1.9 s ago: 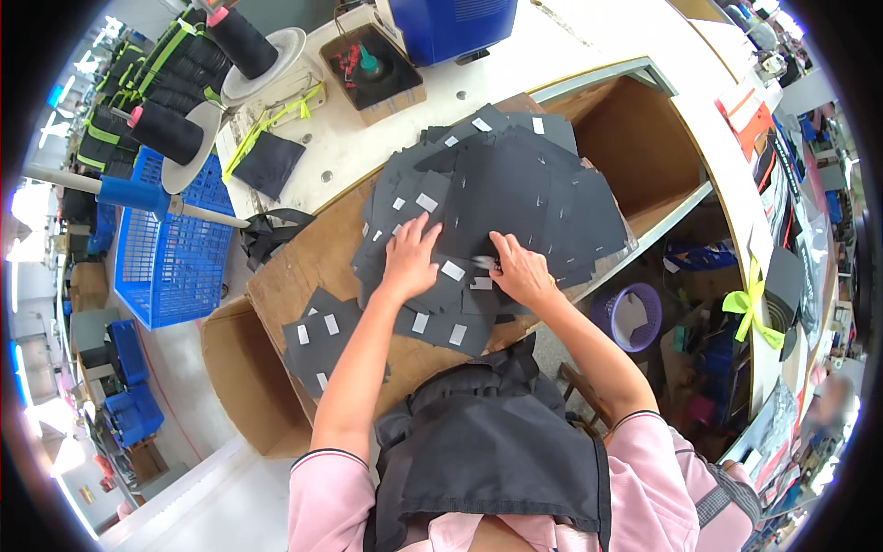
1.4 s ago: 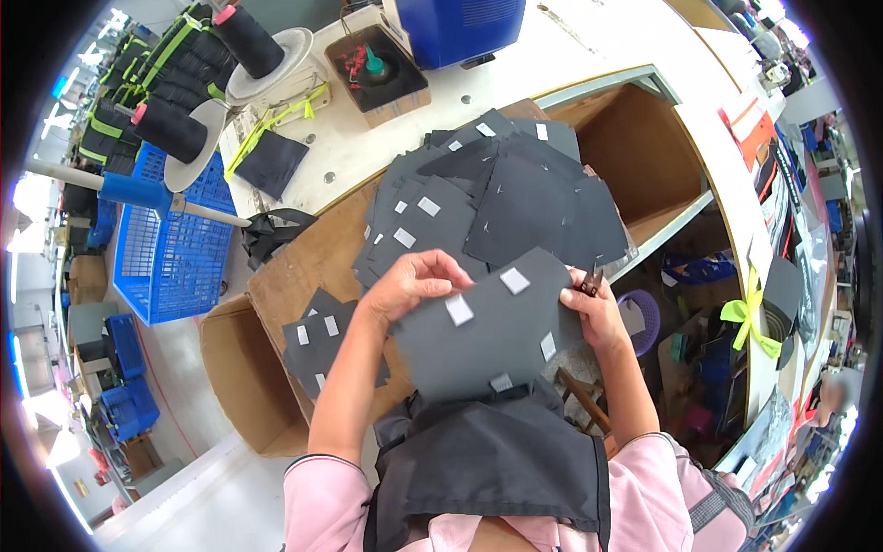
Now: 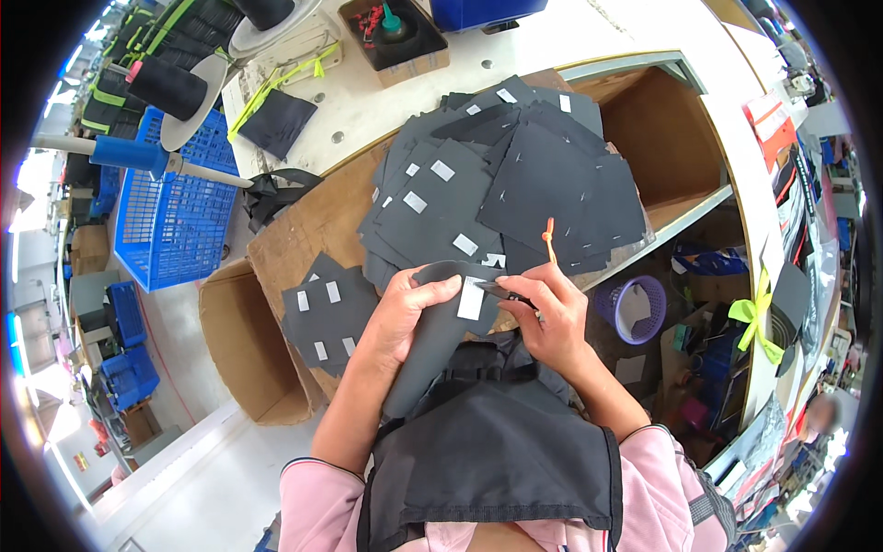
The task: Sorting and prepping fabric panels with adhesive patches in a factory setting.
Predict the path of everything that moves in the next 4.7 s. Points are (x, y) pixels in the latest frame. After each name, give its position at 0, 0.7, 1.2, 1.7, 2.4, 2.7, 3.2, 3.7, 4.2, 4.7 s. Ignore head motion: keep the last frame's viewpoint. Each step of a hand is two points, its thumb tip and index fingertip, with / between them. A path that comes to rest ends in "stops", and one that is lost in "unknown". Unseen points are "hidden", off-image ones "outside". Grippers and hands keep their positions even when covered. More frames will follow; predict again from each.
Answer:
thread snips with orange cord: (502, 291) (529, 278) (525, 261) (507, 289) (536, 272) (515, 285) (507, 249) (510, 293) (537, 280) (497, 295)
gray fabric panel with white patches: (444, 317) (443, 319) (472, 331) (463, 320) (462, 311) (445, 241) (478, 284) (474, 296) (477, 302) (473, 308)
left hand: (457, 277)/(468, 276) (448, 283)/(455, 278) (479, 297)/(484, 275) (473, 284)/(481, 282) (451, 264)/(458, 258) (375, 226)/(384, 212) (477, 291)/(463, 236) (474, 280)/(463, 252) (470, 284)/(457, 245) (463, 293)/(449, 237)
right hand: (504, 304)/(509, 278) (511, 300)/(513, 279) (503, 286)/(499, 284) (516, 303)/(518, 277) (519, 280)/(529, 262) (506, 271)/(499, 291) (482, 281)/(486, 253) (507, 302)/(514, 279) (513, 298)/(526, 247) (508, 307)/(513, 284)

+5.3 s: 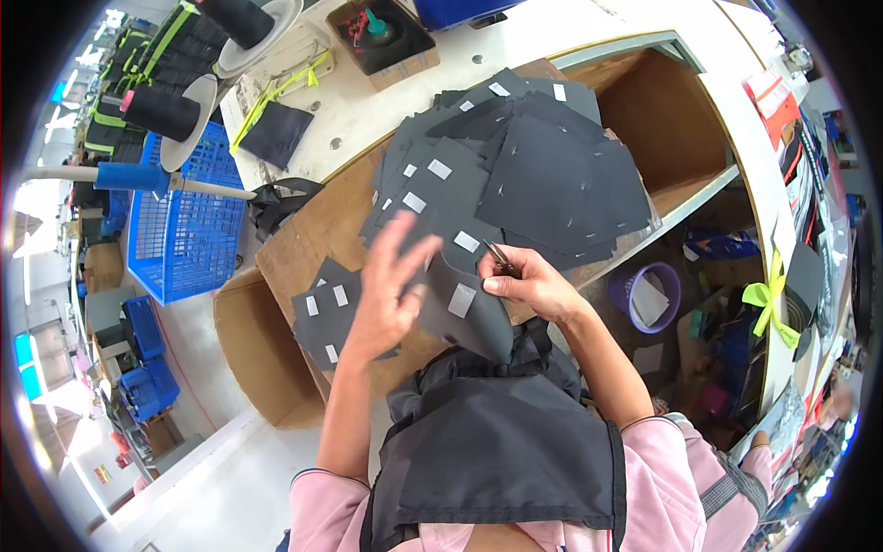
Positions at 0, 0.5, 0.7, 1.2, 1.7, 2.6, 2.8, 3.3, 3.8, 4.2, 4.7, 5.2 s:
thread snips with orange cord: (501, 261) (522, 264) (497, 286) (504, 296) (503, 299) (575, 210) (577, 199) (500, 320) (513, 269) (510, 274) (535, 279) (550, 255)
gray fabric panel with white patches: (459, 304) (442, 312) (443, 316) (435, 342) (432, 350) (351, 319) stops
gray fabric panel with white patches: (538, 179) (538, 179) (538, 179) (538, 179) (538, 179) (538, 180) (539, 179) (494, 259) (478, 295) (474, 299) (474, 309) (468, 315)
left hand: (418, 292)/(427, 236) (467, 287)/(467, 274) (473, 289)/(469, 273) (475, 311)/(473, 298) (476, 318)/(473, 307) (334, 297)/(312, 291) (342, 267)/(308, 250) (426, 196)/(459, 203) (458, 255)/(466, 240) (460, 271)/(475, 245) (461, 279)/(477, 249) (456, 284)/(477, 255)
right hand: (486, 283)/(492, 281) (504, 274)/(515, 243) (500, 294)/(503, 269) (512, 307)/(506, 287) (518, 307)/(510, 292) (561, 211)/(585, 194) (564, 206)/(595, 191) (516, 312)/(504, 295) (505, 277)/(512, 254) (513, 284)/(517, 263) (524, 285)/(530, 267) (538, 273)/(543, 256)

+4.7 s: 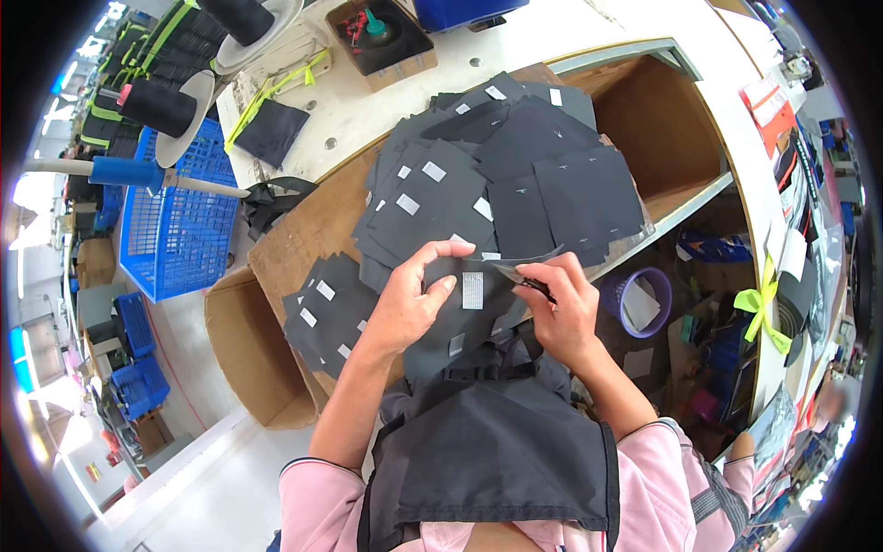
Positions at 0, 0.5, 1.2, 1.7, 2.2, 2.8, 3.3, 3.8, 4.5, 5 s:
thread snips with orange cord: (527, 282) (542, 258) (535, 296) (532, 298) (532, 304) (533, 300) (549, 279) (520, 252) (494, 286) (493, 286)
gray fabric panel with white patches: (466, 312) (460, 317) (457, 326) (456, 330) (455, 334) (453, 334) (443, 262) (480, 278) (449, 306) (449, 310)
left hand: (454, 281)/(470, 251) (448, 285)/(469, 257) (486, 278)/(489, 279) (483, 281)/(486, 284) (482, 286)/(484, 289) (479, 286)/(482, 291) (405, 229)/(412, 219) (426, 258)/(392, 206) (456, 267)/(464, 269) (459, 272)/(467, 273)
right hand: (516, 288)/(523, 270) (530, 275)/(535, 259) (530, 306)/(536, 279) (533, 304)/(536, 285) (532, 309)/(536, 288) (527, 304)/(534, 286) (524, 284)/(523, 268) (498, 270)/(506, 269) (500, 295)/(502, 270) (505, 299)/(504, 276)

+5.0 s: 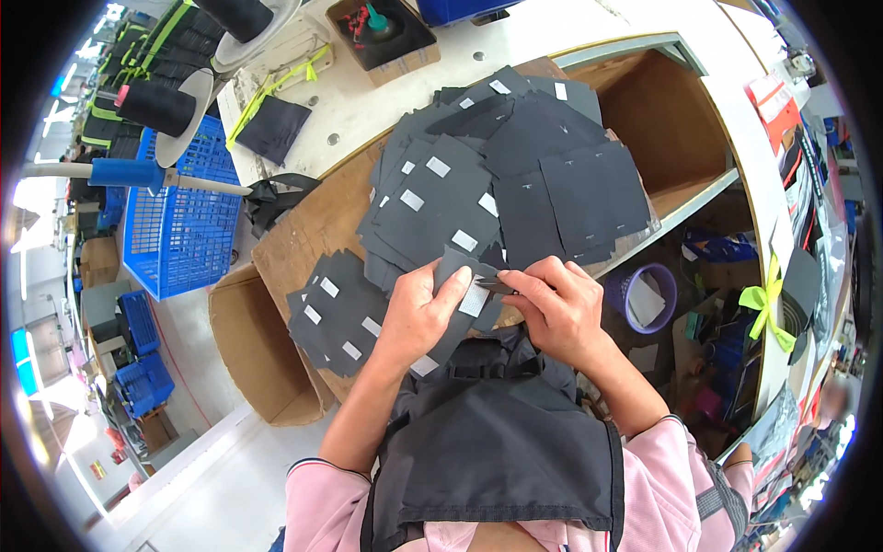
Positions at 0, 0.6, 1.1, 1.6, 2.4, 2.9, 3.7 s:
thread snips with orange cord: (498, 284) (506, 288) (503, 280) (525, 273) (501, 285) (503, 289) (506, 260)
gray fabric panel with white patches: (454, 309) (459, 310) (458, 309) (451, 301) (450, 313) (450, 320) (343, 309)
left hand: (464, 270)/(472, 271) (465, 271)/(476, 275) (461, 267)/(473, 270) (426, 261)/(418, 233) (455, 277)/(460, 270) (460, 282)/(463, 276) (335, 304)/(290, 281)
right hand: (511, 297)/(510, 275) (509, 296)/(517, 279) (506, 290)/(515, 270) (507, 290)/(509, 279) (506, 292)/(509, 267) (512, 297)/(510, 276) (507, 265)/(517, 236)

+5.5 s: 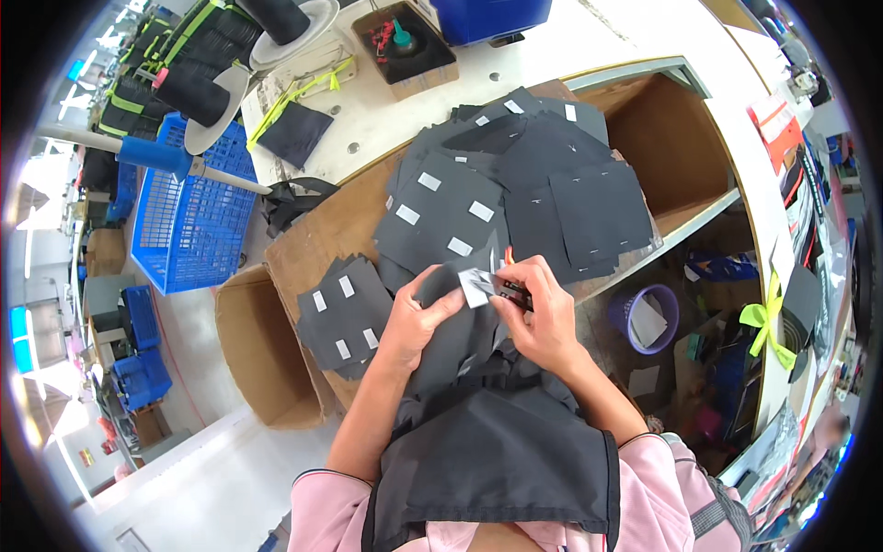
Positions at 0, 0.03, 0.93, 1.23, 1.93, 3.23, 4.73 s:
thread snips with orange cord: (505, 288) (505, 290) (528, 292) (509, 304) (523, 279) (536, 287) (497, 298)
gray fabric panel with white patches: (455, 320) (454, 321) (449, 332) (447, 332) (488, 323) (468, 310) (464, 316)
left hand: (462, 288)/(466, 274) (462, 290)/(465, 276) (463, 295)/(469, 291) (461, 292)/(467, 291) (468, 318)/(456, 246) (459, 282)/(451, 268) (463, 277)/(471, 294)
right hand: (492, 298)/(505, 269) (495, 300)/(505, 273) (514, 299)/(520, 281) (510, 305)/(514, 288) (504, 301)/(505, 299) (529, 302)/(535, 275) (507, 309)/(508, 290)

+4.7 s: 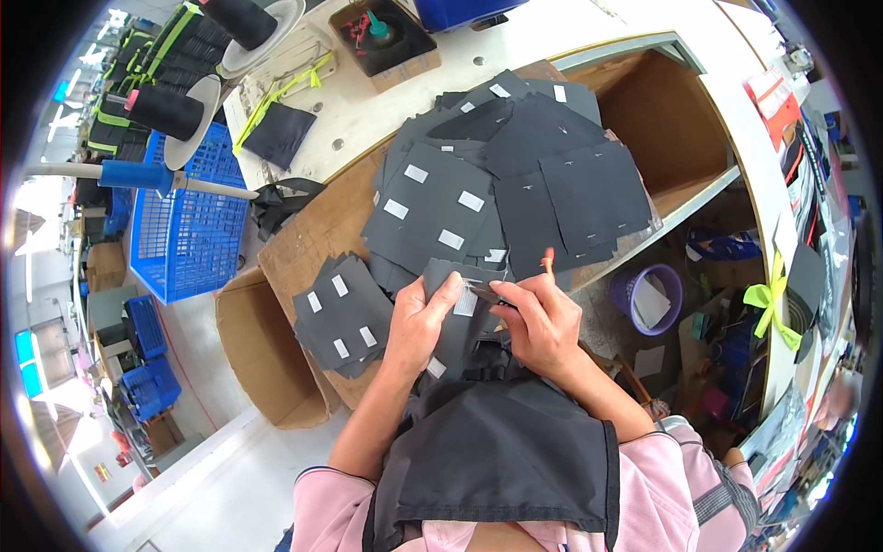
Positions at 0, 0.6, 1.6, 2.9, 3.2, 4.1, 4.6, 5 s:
thread snips with orange cord: (490, 293) (528, 281) (494, 298) (464, 230) (492, 267) (476, 304) (475, 302) (514, 287)
gray fabric panel with white patches: (454, 315) (458, 309) (467, 316) (346, 319) stops
gray fabric panel with white patches: (433, 206) (433, 206) (433, 206) (412, 210) (469, 313) (442, 333) stops
left hand: (453, 273)/(463, 289) (452, 279)/(465, 280) (462, 278)/(477, 283) (375, 257)/(338, 233) (451, 276)/(433, 203) (436, 265)/(440, 297) (438, 266)/(437, 302) (447, 276)/(452, 306)
right hand: (501, 303)/(501, 284) (509, 301)/(508, 268) (506, 311)/(507, 291) (443, 237)/(465, 237) (486, 291)/(495, 281) (482, 314)/(482, 290) (488, 315)/(488, 293) (503, 301)/(500, 270)

